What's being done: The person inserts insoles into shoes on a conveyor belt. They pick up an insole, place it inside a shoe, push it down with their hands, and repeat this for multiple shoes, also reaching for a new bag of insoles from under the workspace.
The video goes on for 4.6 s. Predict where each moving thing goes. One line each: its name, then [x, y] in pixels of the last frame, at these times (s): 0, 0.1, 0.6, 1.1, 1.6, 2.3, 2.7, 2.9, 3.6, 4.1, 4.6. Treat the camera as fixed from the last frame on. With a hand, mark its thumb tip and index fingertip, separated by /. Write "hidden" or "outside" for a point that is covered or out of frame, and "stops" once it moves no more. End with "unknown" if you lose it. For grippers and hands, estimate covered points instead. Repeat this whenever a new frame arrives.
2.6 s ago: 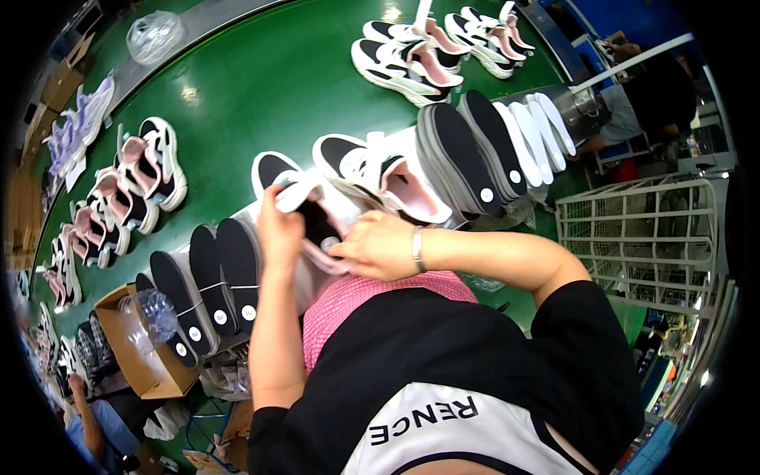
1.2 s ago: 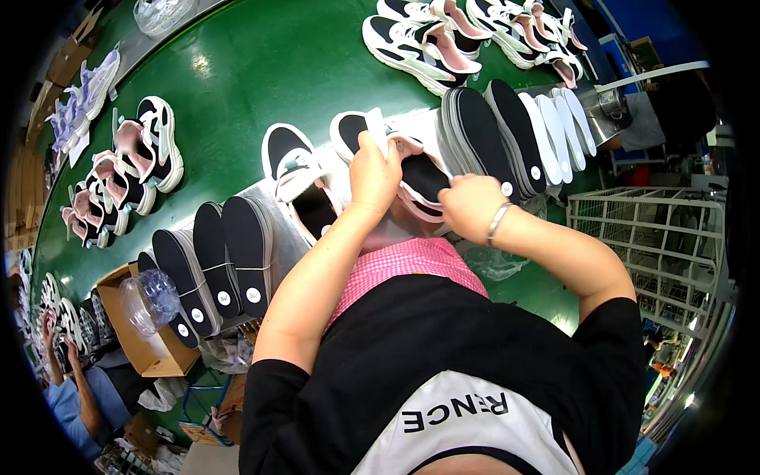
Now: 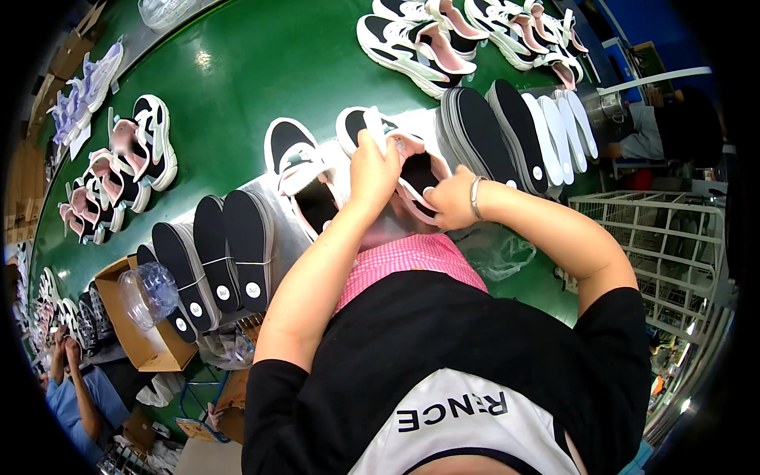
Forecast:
black and white sneaker with pink lining: [303, 178] [303, 178] [303, 178] [303, 178] [303, 178] [319, 160] [234, 86] [211, 70] [197, 104] stops
black and white sneaker with pink lining: [399, 162] [402, 162] [406, 166] [401, 169] [405, 161] [384, 151] [300, 105] [265, 82] [244, 92] stops
black and white sneaker with pink lining: [411, 53] [411, 53] [411, 53] [411, 53] [411, 53] [411, 53] [398, 41] [398, 56] [355, 130] [352, 154] [348, 152]
black and white sneaker with pink lining: [430, 17] [430, 17] [430, 17] [430, 17] [430, 17] [430, 17] [430, 17] [423, 18] [405, 116] [424, 124] [424, 124]
black insole with size sticker: [316, 204] [316, 204] [316, 204] [316, 204] [316, 204] [333, 189] [235, 109] [224, 108] [193, 107] stops
black insole with size sticker: [417, 173] [421, 176] [423, 181] [417, 189] [429, 173] [404, 175] [294, 119] [257, 90] [239, 91] stops
left hand: [394, 139]/[376, 143] [396, 138]/[379, 142] [399, 133]/[400, 140] [387, 158]/[391, 151] [352, 207]/[343, 194] [388, 201]/[340, 163] [273, 95]/[241, 61] [253, 67]/[221, 49] [371, 163]/[322, 148] [358, 186]/[318, 158] [358, 195]/[318, 165]
right hand: [442, 212]/[440, 204] [448, 219]/[443, 206] [476, 145]/[481, 123] [492, 172]/[505, 143] [443, 217]/[436, 199] [402, 219]/[406, 213] [425, 97]/[420, 76] [437, 96]/[434, 71] [380, 191]/[391, 178] [517, 156]/[525, 127] [559, 104]/[566, 96]

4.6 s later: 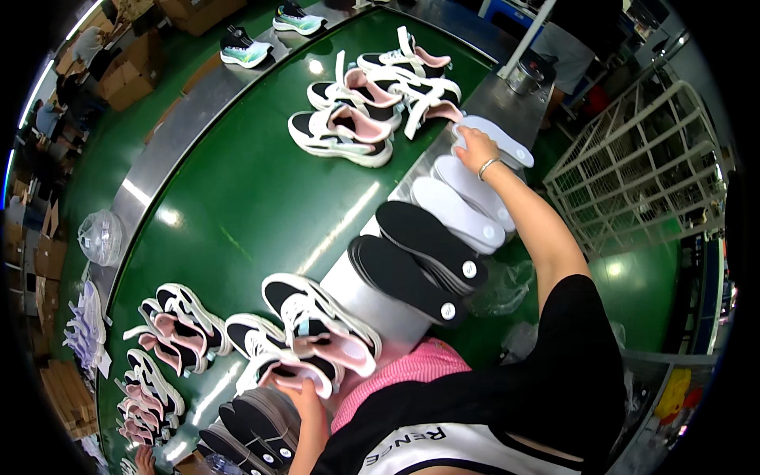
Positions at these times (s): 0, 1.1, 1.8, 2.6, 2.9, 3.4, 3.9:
black and white sneaker with pink lining: [280, 356] [280, 355] [292, 338] [292, 338] [294, 337] [295, 339] [299, 341]
black insole with size sticker: [407, 279] [407, 279] [327, 365] [303, 343] [313, 329] [311, 334] [324, 343]
left hand: [309, 381]/[270, 368] [294, 371]/[260, 372] [256, 344]/[264, 338] [296, 355]/[264, 338] [299, 358]/[271, 342] [297, 360]/[271, 342] [289, 357]/[282, 348]
right hand: [457, 149]/[460, 131] [440, 229]/[439, 222] [364, 375]/[363, 371] [326, 365]/[326, 360] [329, 359]/[328, 352] [316, 368]/[326, 353] [356, 377]/[349, 359]

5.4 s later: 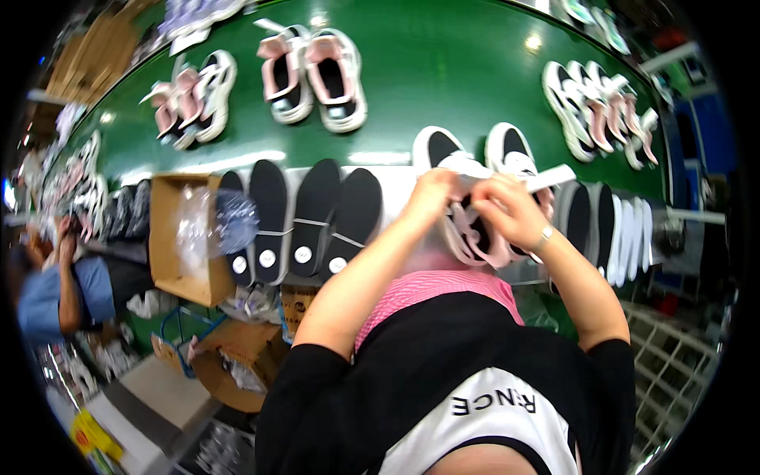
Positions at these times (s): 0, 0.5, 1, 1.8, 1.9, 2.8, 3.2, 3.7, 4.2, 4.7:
black and white sneaker with pink lining: [336, 78] [336, 78] [342, 78] [345, 78] [342, 79] [348, 88] [325, 84] [308, 81] stops
black and white sneaker with pink lining: [457, 196] [475, 192] stops
black and white sneaker with pink lining: [518, 169] [518, 169] [518, 169] [518, 169] [518, 169] [518, 169] [518, 169] [518, 169] [533, 199] [533, 201]
black insole with size sticker: [331, 78] [331, 78] [342, 81] [344, 82] [341, 83] [346, 95] hidden hidden hidden hidden
black insole with size sticker: [473, 223] hidden hidden [499, 211] stops
black insole with size sticker: hidden hidden hidden hidden hidden hidden hidden [603, 218] [585, 276] [555, 232]
left hand: [454, 170]/[461, 185] [240, 199]/[242, 196] [322, 96]/[297, 89] [369, 106]/[353, 106] [363, 110]/[351, 107] [351, 103]/[319, 106] [310, 101]/[301, 101] [543, 210]/[545, 155] [548, 176]/[536, 169] [547, 186]/[537, 175]
right hand: [479, 207]/[480, 203] [414, 148]/[402, 123] [372, 116]/[365, 108] [384, 130]/[382, 121] [385, 130]/[379, 121] [539, 104]/[529, 84] [595, 215]/[592, 207] [594, 241]/[605, 238] [589, 275]/[584, 285] [560, 268]/[570, 259]

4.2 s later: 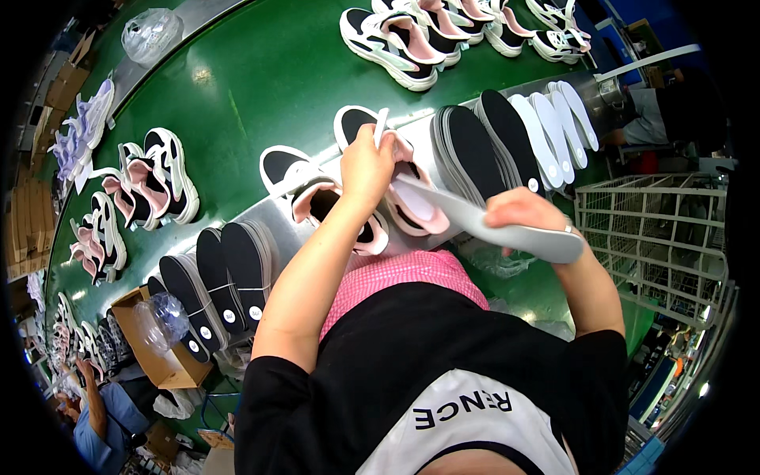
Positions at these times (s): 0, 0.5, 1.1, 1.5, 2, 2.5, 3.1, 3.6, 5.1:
black and white sneaker with pink lining: [315, 196] [315, 196] [315, 196] [315, 196] [315, 196] [315, 196] [273, 136] [199, 131] [199, 131]
black and white sneaker with pink lining: [392, 166] [395, 167] [403, 164] [404, 166] [404, 168] [406, 155] [337, 127] [244, 104] [244, 104]
black and white sneaker with pink lining: [388, 49] [388, 49] [388, 49] [388, 49] [388, 49] [388, 49] [388, 49] [388, 49] [380, 165]
black and white sneaker with pink lining: [417, 26] [417, 26] [417, 26] [417, 26] [417, 26] [417, 26] [417, 26] [405, 18] [442, 140]
black insole with size sticker: [325, 205] [325, 205] [325, 205] [325, 205] [325, 205] [325, 205] [280, 149] [195, 130] [195, 130]
black insole with size sticker: [487, 222] [437, 186] [425, 167] [426, 167] [428, 184] [432, 172] [337, 143] [240, 103] [240, 103]
black insole with size sticker: [475, 152] [475, 152] [475, 152] [475, 152] [475, 152] [475, 152] [475, 152] [475, 152] [501, 143]
left hand: [391, 135]/[379, 134] [398, 144]/[383, 139] [406, 144]/[395, 137] [407, 142]/[395, 136] [404, 165]/[389, 153] [416, 186]/[384, 155] [312, 149]/[281, 109] [348, 166]/[332, 151] [377, 134]/[374, 134]
right hand: [489, 220]/[493, 232] [462, 222]/[471, 204] [436, 198]/[437, 193] [422, 195]/[430, 194] [451, 184]/[440, 171] [460, 213]/[454, 202] [397, 208]/[383, 182] [437, 85]/[428, 58] [495, 163]/[510, 150]

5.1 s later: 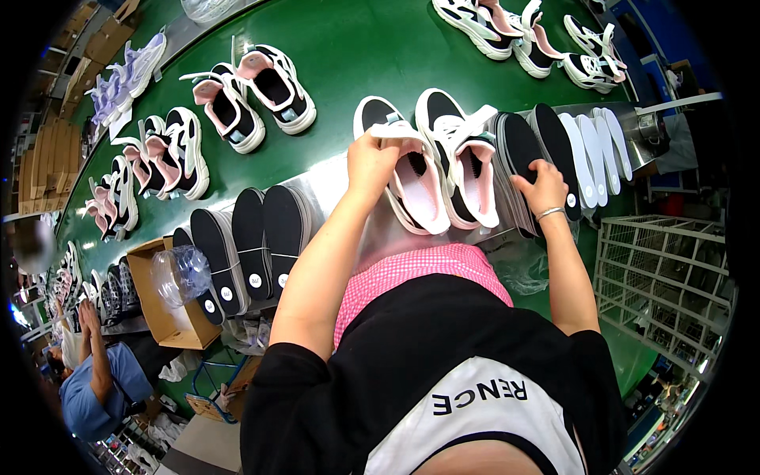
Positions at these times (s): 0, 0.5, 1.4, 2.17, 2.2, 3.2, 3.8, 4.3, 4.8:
black and white sneaker with pink lining: [401, 166] [393, 163] [398, 169] [404, 168] [403, 170] [400, 172] [371, 166] stops
black and white sneaker with pink lining: [457, 157] [457, 157] [457, 157] [457, 157] [457, 157] [457, 157] [500, 142] [486, 156] [482, 159]
black insole with size sticker: [525, 160] [421, 187] [414, 171] [418, 180] [417, 183] [421, 196] [382, 191] stops
black insole with size sticker: [556, 157] [556, 157] [556, 157] [556, 157] [556, 157] [556, 157] [563, 140] [520, 187] [510, 174]
left hand: [401, 135]/[398, 135] [401, 144]/[396, 140] [399, 179]/[388, 153] [400, 180]/[391, 159] [399, 181]/[390, 160] [404, 177]/[395, 159] [499, 144]/[479, 106] [479, 138]/[466, 134] [473, 139]/[462, 136]
right hand: [517, 180]/[534, 169] [434, 209]/[439, 206] [406, 197]/[424, 202] [431, 219]/[430, 210] [438, 225]/[434, 216] [446, 233]/[430, 220] [557, 159]/[572, 149] [516, 206]/[519, 210] [525, 211]/[531, 208]

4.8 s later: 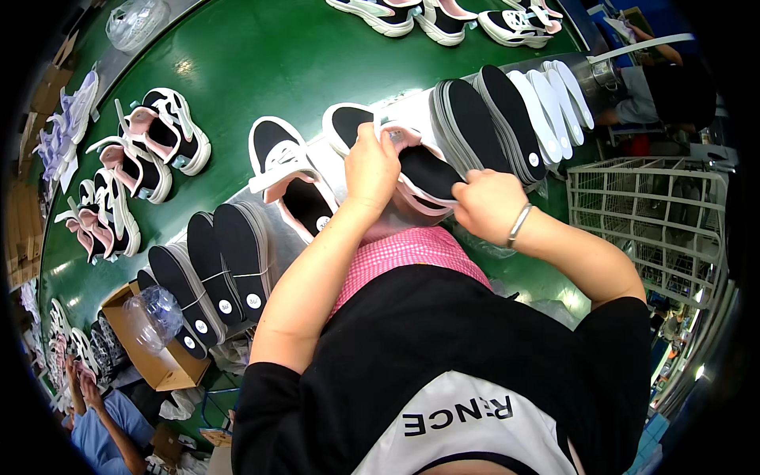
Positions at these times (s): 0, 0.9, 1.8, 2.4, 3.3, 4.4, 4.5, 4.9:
black and white sneaker with pink lining: [292, 178] [292, 178] [292, 178] [292, 178] [325, 164] [215, 87] stops
black and white sneaker with pink lining: [392, 160] hidden [400, 161] [401, 158] [412, 160] [267, 66] stops
black and white sneaker with pink lining: [373, 12] [373, 12] [373, 12] [373, 12] [373, 12] [359, 0] [351, 14] [386, 116]
black and white sneaker with pink lining: [442, 17] [442, 17] [442, 17] [442, 17] [442, 17] [412, 6] [406, 15] [444, 98]
black insole with size sticker: [306, 204] [306, 204] [306, 204] [306, 204] [333, 187] [213, 86] stops
black insole with size sticker: [430, 173] [417, 152] [427, 177] [429, 169] [440, 172] [268, 64] stops
right hand: [463, 206]/[470, 200] [409, 176]/[415, 174] [477, 169]/[464, 149] [449, 211]/[438, 199] [466, 167]/[466, 153] [395, 28]/[400, 18] [392, 34]/[398, 30] [439, 186]/[440, 168]

